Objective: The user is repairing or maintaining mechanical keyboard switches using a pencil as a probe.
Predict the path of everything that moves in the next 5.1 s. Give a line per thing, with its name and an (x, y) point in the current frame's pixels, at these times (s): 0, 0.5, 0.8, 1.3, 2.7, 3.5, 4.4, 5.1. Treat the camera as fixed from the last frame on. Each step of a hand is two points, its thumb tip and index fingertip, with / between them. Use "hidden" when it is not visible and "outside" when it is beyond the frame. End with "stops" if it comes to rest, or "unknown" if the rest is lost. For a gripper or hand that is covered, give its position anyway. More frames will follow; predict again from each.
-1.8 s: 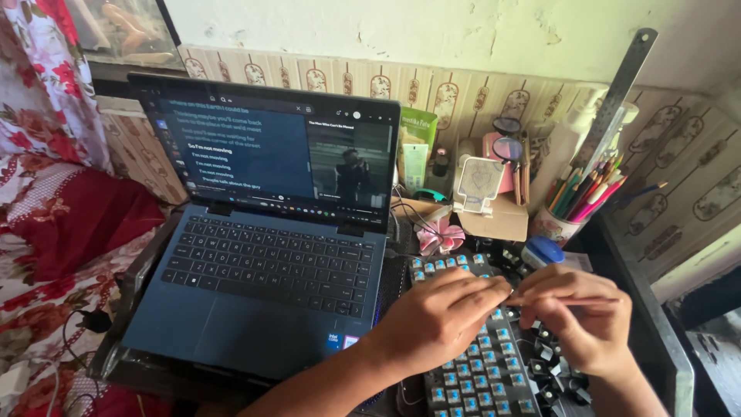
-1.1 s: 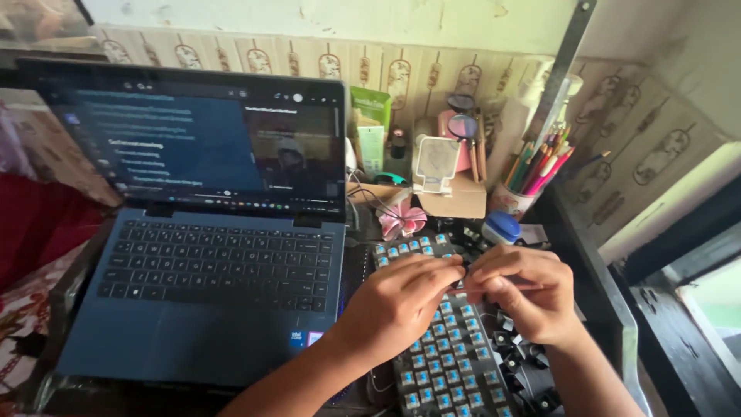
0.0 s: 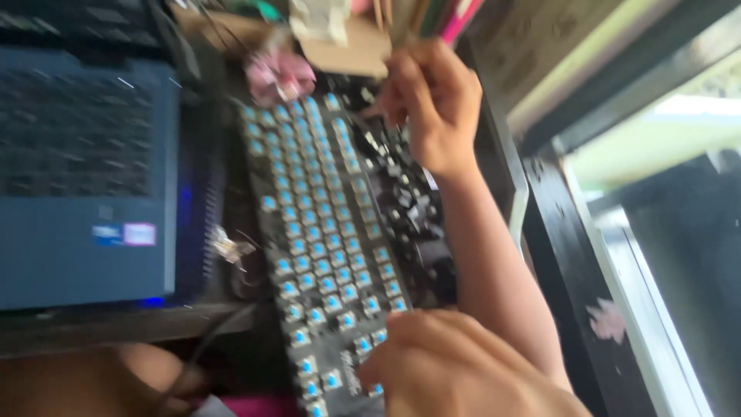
thin pink brush: (384, 107) (365, 109) (436, 66) (430, 83) (410, 107) (419, 106) (414, 117) (419, 119)
black keycap: hidden hidden hidden (322, 94) (332, 107) (330, 110) (325, 111) (325, 123)
right hand: (408, 56)/(391, 63) (411, 65)/(394, 89) (447, 55)/(445, 47) (416, 86)/(430, 82) (386, 110)/(387, 106) (407, 110)/(409, 108) (397, 119)/(399, 116) (403, 122)/(405, 119)

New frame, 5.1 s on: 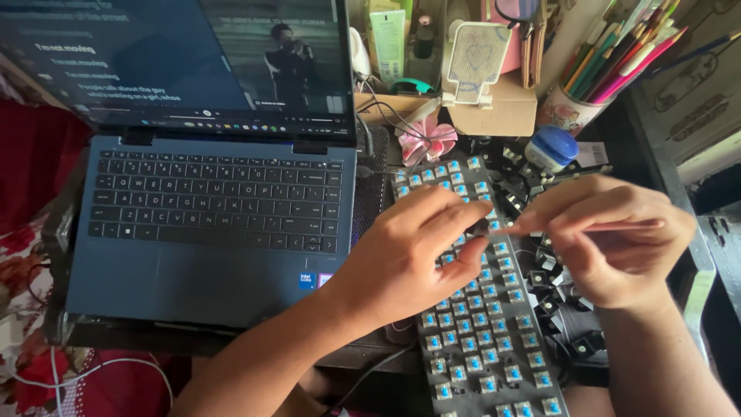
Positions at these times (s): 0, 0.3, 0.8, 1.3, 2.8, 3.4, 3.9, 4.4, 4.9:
thin pink brush: (581, 227) (583, 223) (595, 222) (625, 119) (558, 193) stops
black keycap: (478, 227) (480, 224) (496, 229) hidden hidden hidden hidden hidden hidden
left hand: (480, 245)/(485, 212) (484, 249)/(483, 214) (479, 247)/(491, 225) (498, 270)/(505, 268) (485, 216)/(485, 202) (480, 228)/(484, 211) stops
right hand: (562, 230)/(562, 224) (564, 233)/(565, 229) (573, 227)/(574, 224) (618, 109)/(614, 111) (549, 189)/(541, 193) (540, 200)/(534, 193) (544, 201)/(538, 196) (552, 198)/(545, 192) (548, 198)/(543, 191)

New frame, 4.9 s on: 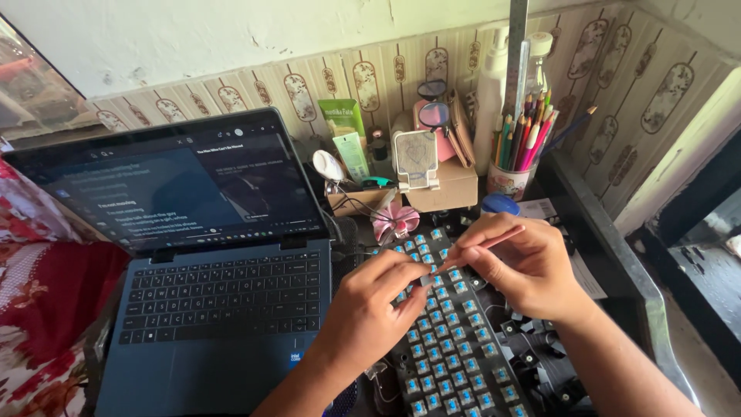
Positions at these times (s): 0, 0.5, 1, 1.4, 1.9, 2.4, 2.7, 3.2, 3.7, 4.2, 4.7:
thin pink brush: (478, 249) (479, 257) (478, 256) (483, 257) (480, 260) (480, 256) (487, 262) (487, 269) (493, 269) (501, 265) (494, 267)
black keycap: (424, 280) (426, 284) (429, 284) (433, 283) (430, 283) (433, 286) (433, 294) (435, 293) (441, 304) (452, 309) (439, 294)
left hand: (426, 289)/(425, 275) (428, 291)/(428, 278) (431, 291)/(432, 277) (432, 288)/(434, 273) (429, 286)/(434, 269) (430, 292)/(433, 276) (432, 301)/(437, 285) (436, 300)/(441, 282) (441, 306)/(448, 292) (450, 313)/(452, 302) (436, 299)/(452, 294)
right hand: (472, 257)/(466, 252) (466, 264)/(462, 262) (465, 263)/(464, 264) (470, 262)/(470, 263) (470, 266)/(468, 265) (468, 264)/(466, 263) (476, 269)/(473, 267) (475, 273)/(474, 274) (479, 277)/(479, 277) (488, 276)/(486, 275) (487, 276)/(484, 270)

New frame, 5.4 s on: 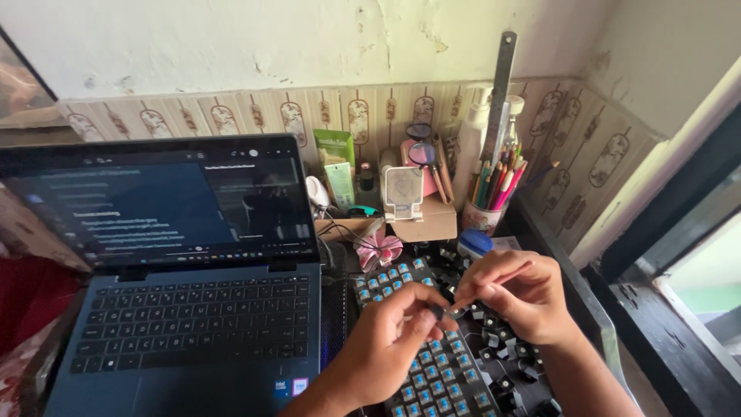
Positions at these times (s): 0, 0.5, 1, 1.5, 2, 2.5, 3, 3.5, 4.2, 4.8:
thin pink brush: (489, 287) (487, 286) (488, 287) (510, 225) (512, 230) (509, 230) (508, 231) (488, 270) (487, 274) (481, 285)
black keycap: hidden hidden hidden hidden hidden hidden (486, 319) (426, 293) (425, 290) (420, 301)
left hand: (434, 315)/(444, 312) (433, 314)/(443, 311) (433, 311)/(444, 311) (437, 319)/(435, 308) (474, 312)/(484, 289) (482, 346)/(489, 345) (489, 334)/(492, 307) (427, 303)/(427, 268) (421, 308)/(422, 269) (420, 309)/(419, 274)
right hand: (484, 292)/(480, 285) (485, 288)/(481, 283) (484, 290)/(481, 286) (501, 233)/(500, 235) (502, 226)/(497, 223) (503, 228)/(496, 223) (506, 224)/(504, 227) (489, 274)/(483, 271) (481, 283)/(476, 281) (478, 289)/(471, 284)

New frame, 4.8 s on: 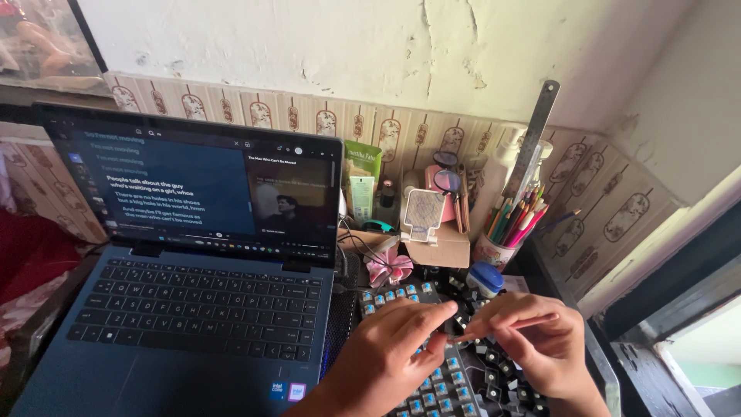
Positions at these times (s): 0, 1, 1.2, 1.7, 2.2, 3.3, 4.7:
left hand: (442, 341)/(450, 305) (458, 351)/(447, 317) (459, 351)/(448, 318) (461, 359)/(450, 328) (463, 362)/(448, 331) (462, 359)/(452, 326) (461, 355)/(453, 329)

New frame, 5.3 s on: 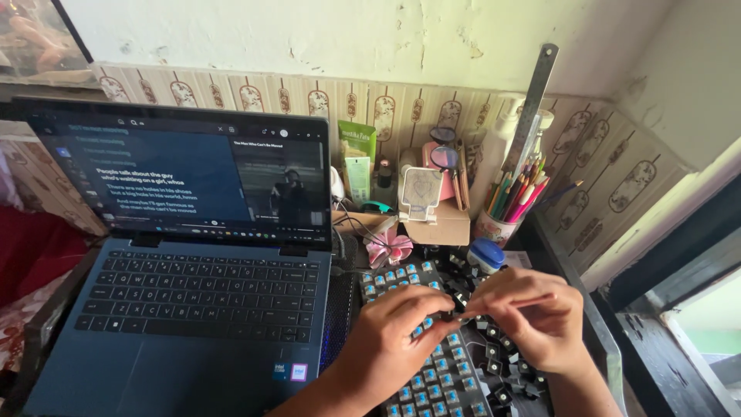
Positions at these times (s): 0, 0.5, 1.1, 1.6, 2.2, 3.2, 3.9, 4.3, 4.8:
thin pink brush: (507, 307) (508, 305) (510, 308) (508, 304) (509, 304) (509, 307) (508, 310) (510, 310) (533, 284)
black keycap: (450, 314) (448, 310) (450, 317) (449, 315) (449, 317) (445, 316) (445, 316) (447, 316) (440, 304)
left hand: (455, 326)/(445, 308) (439, 315)/(432, 311) (437, 317)/(433, 311) (438, 317)/(433, 312) (440, 316)/(434, 313) (452, 324)/(444, 315) (451, 325)/(447, 315) (449, 324)/(446, 314) (446, 317)/(436, 303)
right hand: (496, 305)/(490, 305) (506, 302)/(500, 301) (499, 304)/(492, 307) (498, 303)/(493, 304) (500, 301)/(495, 303) (502, 307)/(497, 307) (501, 311)/(493, 311) (499, 312)/(494, 311) (522, 280)/(521, 288)

